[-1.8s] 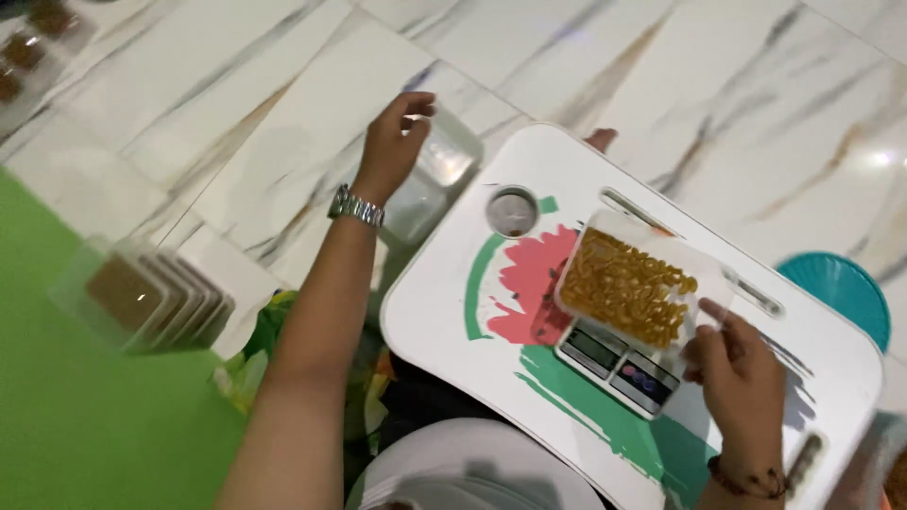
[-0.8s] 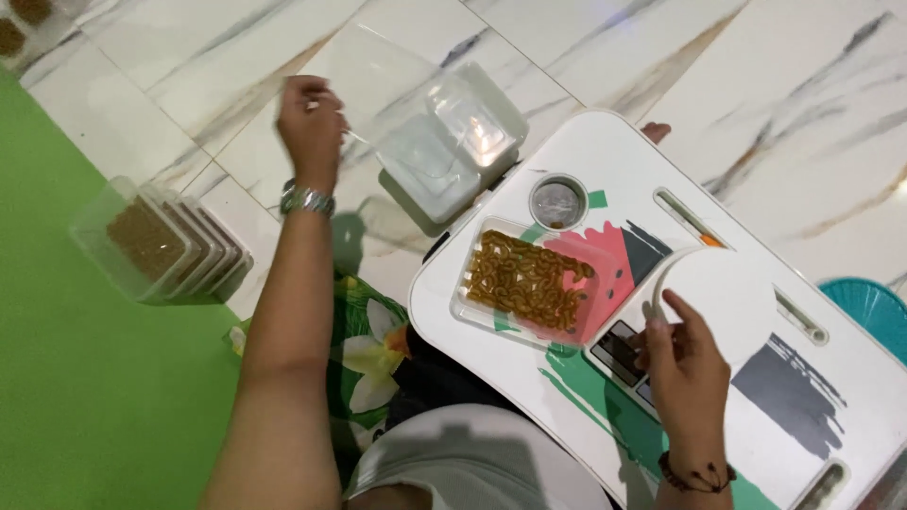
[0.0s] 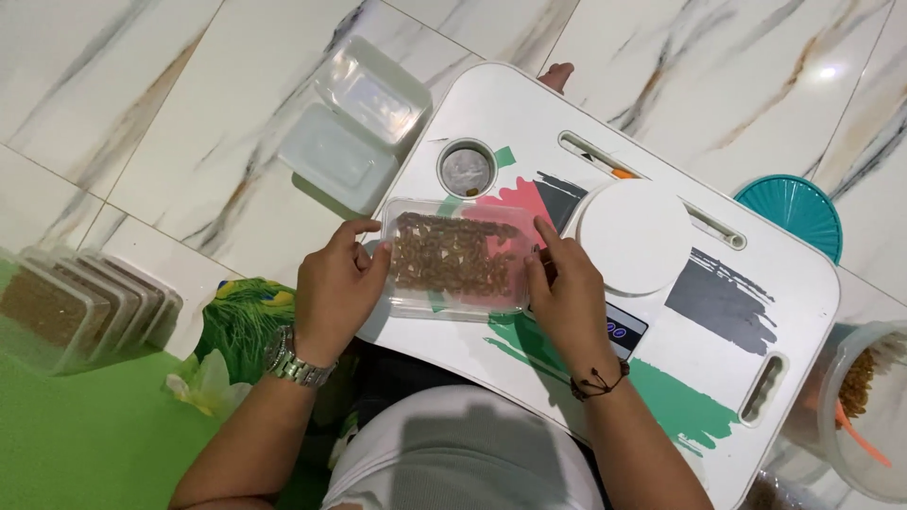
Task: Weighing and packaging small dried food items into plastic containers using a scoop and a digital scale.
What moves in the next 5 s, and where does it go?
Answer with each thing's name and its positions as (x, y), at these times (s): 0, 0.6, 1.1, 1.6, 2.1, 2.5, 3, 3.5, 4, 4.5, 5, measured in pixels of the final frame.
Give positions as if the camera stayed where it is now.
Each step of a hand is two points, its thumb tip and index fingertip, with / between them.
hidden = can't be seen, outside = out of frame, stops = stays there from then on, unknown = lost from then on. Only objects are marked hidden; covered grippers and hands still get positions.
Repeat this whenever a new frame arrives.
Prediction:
clear plastic container full of macaroni: (456, 262) (454, 261) (450, 252) (392, 164) (50, 228) (46, 306) (51, 312) (39, 323) stops
clear rectangular plastic lid: (456, 255) (454, 257) (448, 247) (385, 160) (43, 224) (40, 304) (45, 310) (34, 323) stops
clear rectangular plastic container: (374, 91) (374, 91) (374, 91) (374, 91) (374, 91) (374, 91) (374, 91) (374, 91) (390, 111) (434, 83) (691, 262)
left hand: (379, 247)/(375, 234) (381, 250)/(384, 251) (360, 221)/(374, 209) (422, 249)/(401, 208) (70, 286)/(84, 277) (60, 343)/(76, 332) (59, 361)/(99, 366) (196, 224)/(185, 207) (417, 158)/(412, 164) (430, 61)/(436, 54) (615, 212)/(643, 210)
right hand: (534, 260)/(540, 220) (535, 259)/(538, 226) (534, 277)/(540, 236) (488, 257)/(499, 217) (466, 279)/(466, 250) (468, 287)/(466, 260) (468, 286)/(459, 265) (456, 302)/(449, 285) (460, 304)/(450, 284) (455, 300)/(440, 283) (763, 318)/(769, 272)

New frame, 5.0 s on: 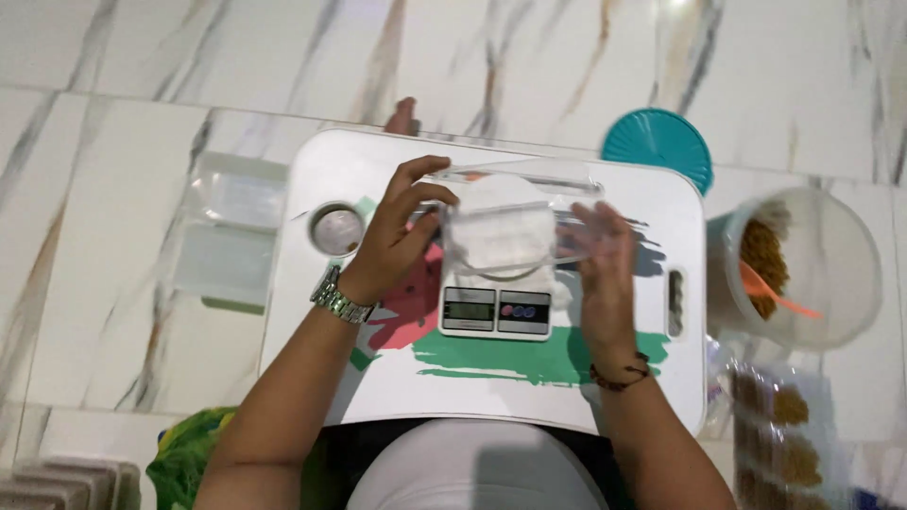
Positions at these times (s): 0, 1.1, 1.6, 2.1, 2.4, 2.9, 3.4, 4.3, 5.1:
orange plastic scoop: (767, 292) (749, 279) (729, 273) (735, 255) (754, 247) (803, 235) (597, 205) (635, 177) (733, 265)
left hand: (435, 212)/(457, 200) (405, 200)/(393, 168) (404, 199)/(393, 170) (403, 202)/(393, 171) (404, 199)/(396, 169) (422, 200)/(406, 167) (423, 197)/(410, 163) (420, 194)/(407, 161) (411, 196)/(400, 163)
right hand: (603, 245)/(602, 202) (747, 300)/(769, 304) (760, 289)/(762, 300) (769, 276)/(759, 280) (785, 273)/(776, 280) (848, 265)/(851, 270) (651, 212)/(654, 210) (687, 201)/(686, 185) (750, 280)/(768, 284)

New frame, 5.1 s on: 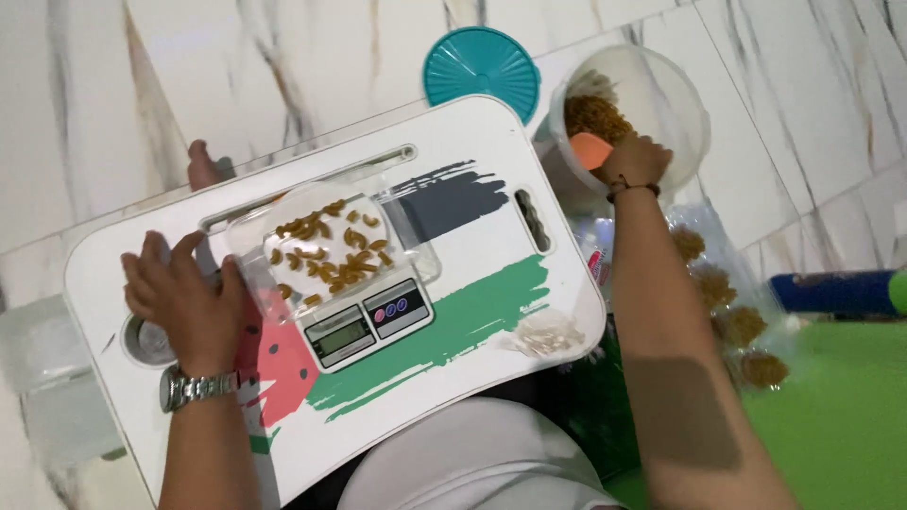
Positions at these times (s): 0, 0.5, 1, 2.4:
orange plastic scoop: (594, 150) (586, 138) (593, 121) (358, 208)
right hand: (612, 158)/(628, 153) (617, 143)/(612, 156) (627, 132)/(621, 157) (404, 207)/(393, 190)

